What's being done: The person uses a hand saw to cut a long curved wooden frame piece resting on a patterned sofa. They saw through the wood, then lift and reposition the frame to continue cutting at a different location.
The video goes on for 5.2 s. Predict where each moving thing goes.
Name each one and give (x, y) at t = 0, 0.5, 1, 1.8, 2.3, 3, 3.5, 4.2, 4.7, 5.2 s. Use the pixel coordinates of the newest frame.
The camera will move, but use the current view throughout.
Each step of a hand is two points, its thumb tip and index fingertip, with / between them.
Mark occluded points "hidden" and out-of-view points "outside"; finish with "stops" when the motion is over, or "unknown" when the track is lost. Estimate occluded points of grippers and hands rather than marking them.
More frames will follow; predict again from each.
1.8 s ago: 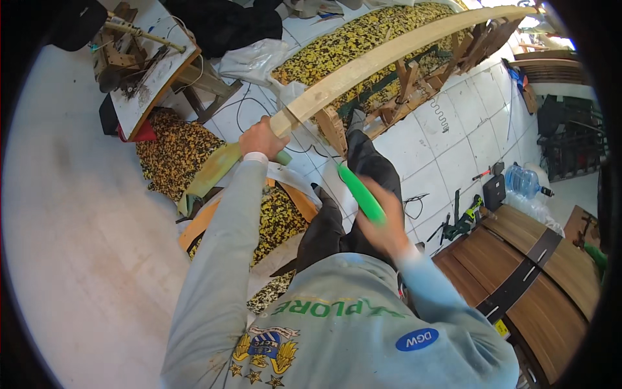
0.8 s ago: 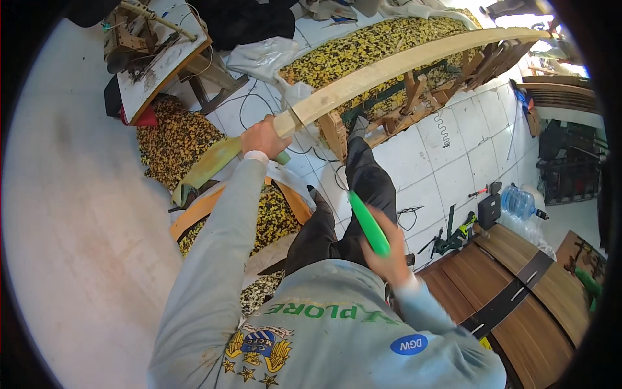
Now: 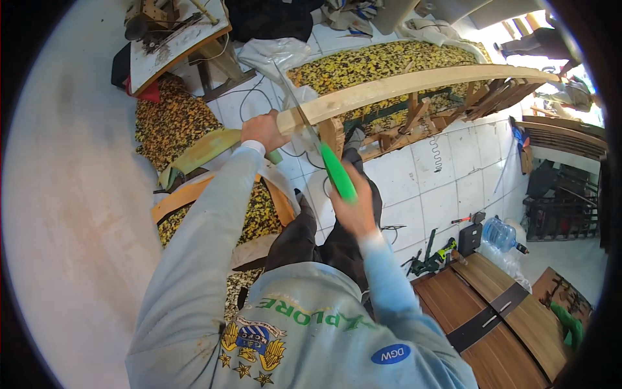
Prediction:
hand saw with green handle: (322, 145) (323, 142) (315, 128) (331, 168) (329, 166) (322, 150) (317, 124) (328, 166) (322, 146) (315, 130)
right hand: (334, 189)/(335, 164) (334, 191)/(338, 166) (329, 180)/(330, 158) (334, 208)/(338, 181) (332, 203)/(336, 178) (330, 194)/(332, 169) (329, 167)/(331, 146) (338, 208)/(340, 181) (335, 192)/(335, 167) (325, 182)/(330, 158)

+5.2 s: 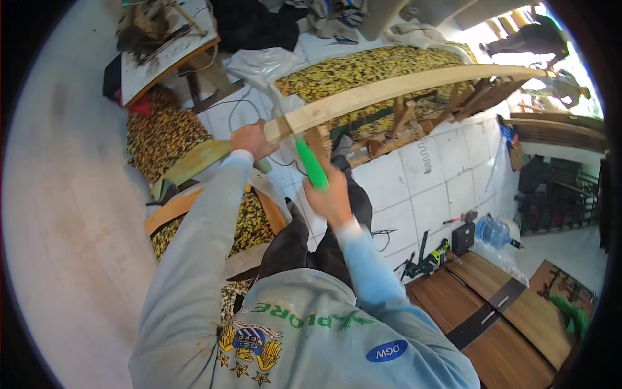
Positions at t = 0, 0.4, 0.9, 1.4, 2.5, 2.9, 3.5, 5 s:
hand saw with green handle: (298, 140) (298, 134) (294, 123) (295, 125) (302, 146) (315, 214) (294, 115) (296, 133)
long pale wooden plank: (391, 88) (398, 91) (398, 91) (391, 91) (384, 89) (386, 82) (400, 96) (391, 96)
right hand: (311, 189)/(315, 166) (307, 174)/(310, 151) (303, 164)/(307, 144) (305, 167)/(308, 147) (314, 190)/(314, 168) (340, 259)/(337, 226) (296, 148)/(299, 134) (305, 173)/(310, 153)

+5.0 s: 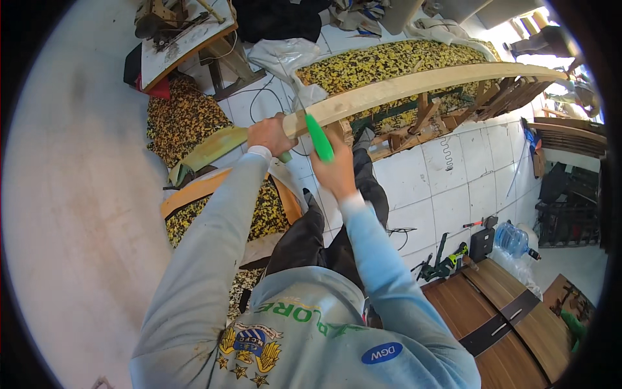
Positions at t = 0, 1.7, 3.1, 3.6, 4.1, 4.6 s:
hand saw with green handle: (308, 116) (317, 134) (308, 119) (313, 128) (321, 148) (332, 169)
right hand: (317, 157)/(322, 136) (332, 188)/(334, 163) (315, 156)/(319, 139) (323, 169)/(326, 149) (328, 191)/(333, 167) (342, 211)/(341, 183)

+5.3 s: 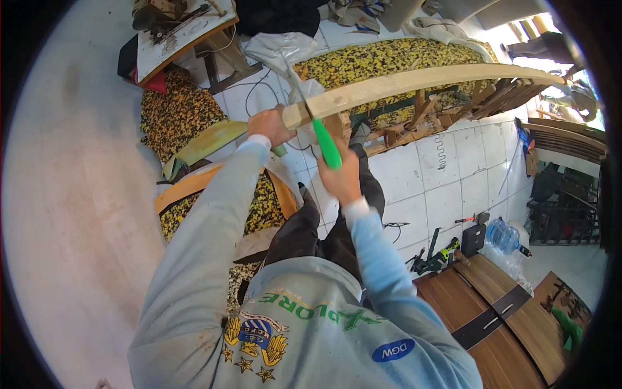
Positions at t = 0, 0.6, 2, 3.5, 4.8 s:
hand saw with green handle: (316, 121) (330, 156) (320, 132) (351, 192) (349, 180)
long pale wooden plank: (408, 81) (406, 79) (416, 90) (412, 86) (437, 70)
left hand: (292, 132)/(281, 116) (291, 133)/(280, 117) (301, 144)/(286, 126) (299, 146)/(287, 129) (273, 141)/(257, 128)
right hand: (327, 168)/(329, 144) (339, 198)/(341, 172) (327, 178)/(332, 156) (359, 227)/(359, 203) (363, 220)/(364, 198)

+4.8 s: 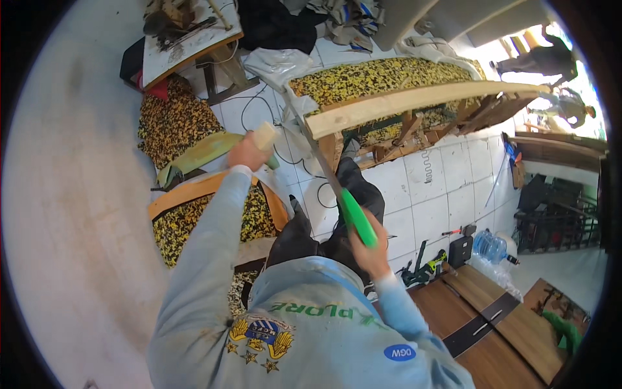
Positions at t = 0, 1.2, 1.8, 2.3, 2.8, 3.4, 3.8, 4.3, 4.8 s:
hand saw with green handle: (341, 190) (445, 258) (452, 270) (467, 290) (475, 261) (483, 249) (478, 254) (470, 250) hidden
short wooden offcut: (262, 139) (246, 183) (341, 182) (405, 257) (405, 257) (405, 257) (405, 257) hidden hidden
left hand: (269, 152)/(254, 139) (265, 206)/(248, 194) (407, 216)/(408, 185) (408, 217)/(399, 195) (387, 187)/(372, 176) (454, 161)/(441, 152) (450, 213)/(435, 205) (460, 207)/(448, 199) (419, 219)/(409, 225)
right hand: (353, 226)/(354, 206) (440, 275)/(438, 275) (455, 277)/(452, 280) (465, 294)/(462, 297) (483, 264)/(478, 266) (484, 246)/(480, 248) (471, 253)/(474, 252) (462, 250)/(462, 251) (473, 215)/(473, 213)

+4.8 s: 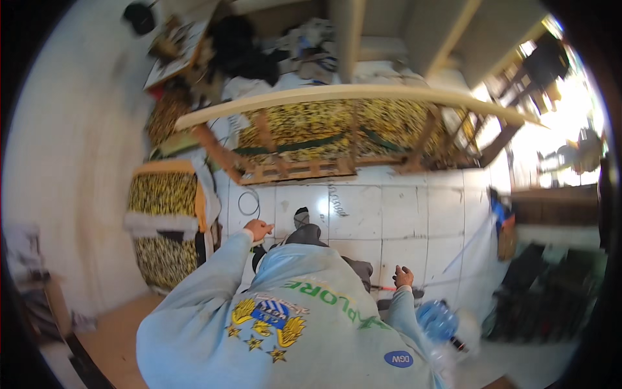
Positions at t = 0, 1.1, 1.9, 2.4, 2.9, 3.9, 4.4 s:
long pale wooden plank: (355, 91) (355, 91) (346, 92) (347, 96) (345, 102) (360, 92) (351, 99)
left hand: (278, 224)/(273, 230) (279, 108)/(281, 122) (296, 99)/(304, 109) (313, 98)/(316, 114) (312, 105)/(312, 121) (311, 89)/(298, 119) (312, 97)/(295, 124)
right hand: (397, 267)/(403, 267) (428, 109)/(423, 117) (434, 99)/(428, 107) (443, 101)/(437, 108) (441, 104)/(435, 110) (450, 98)/(441, 104) (448, 105)/(445, 111)

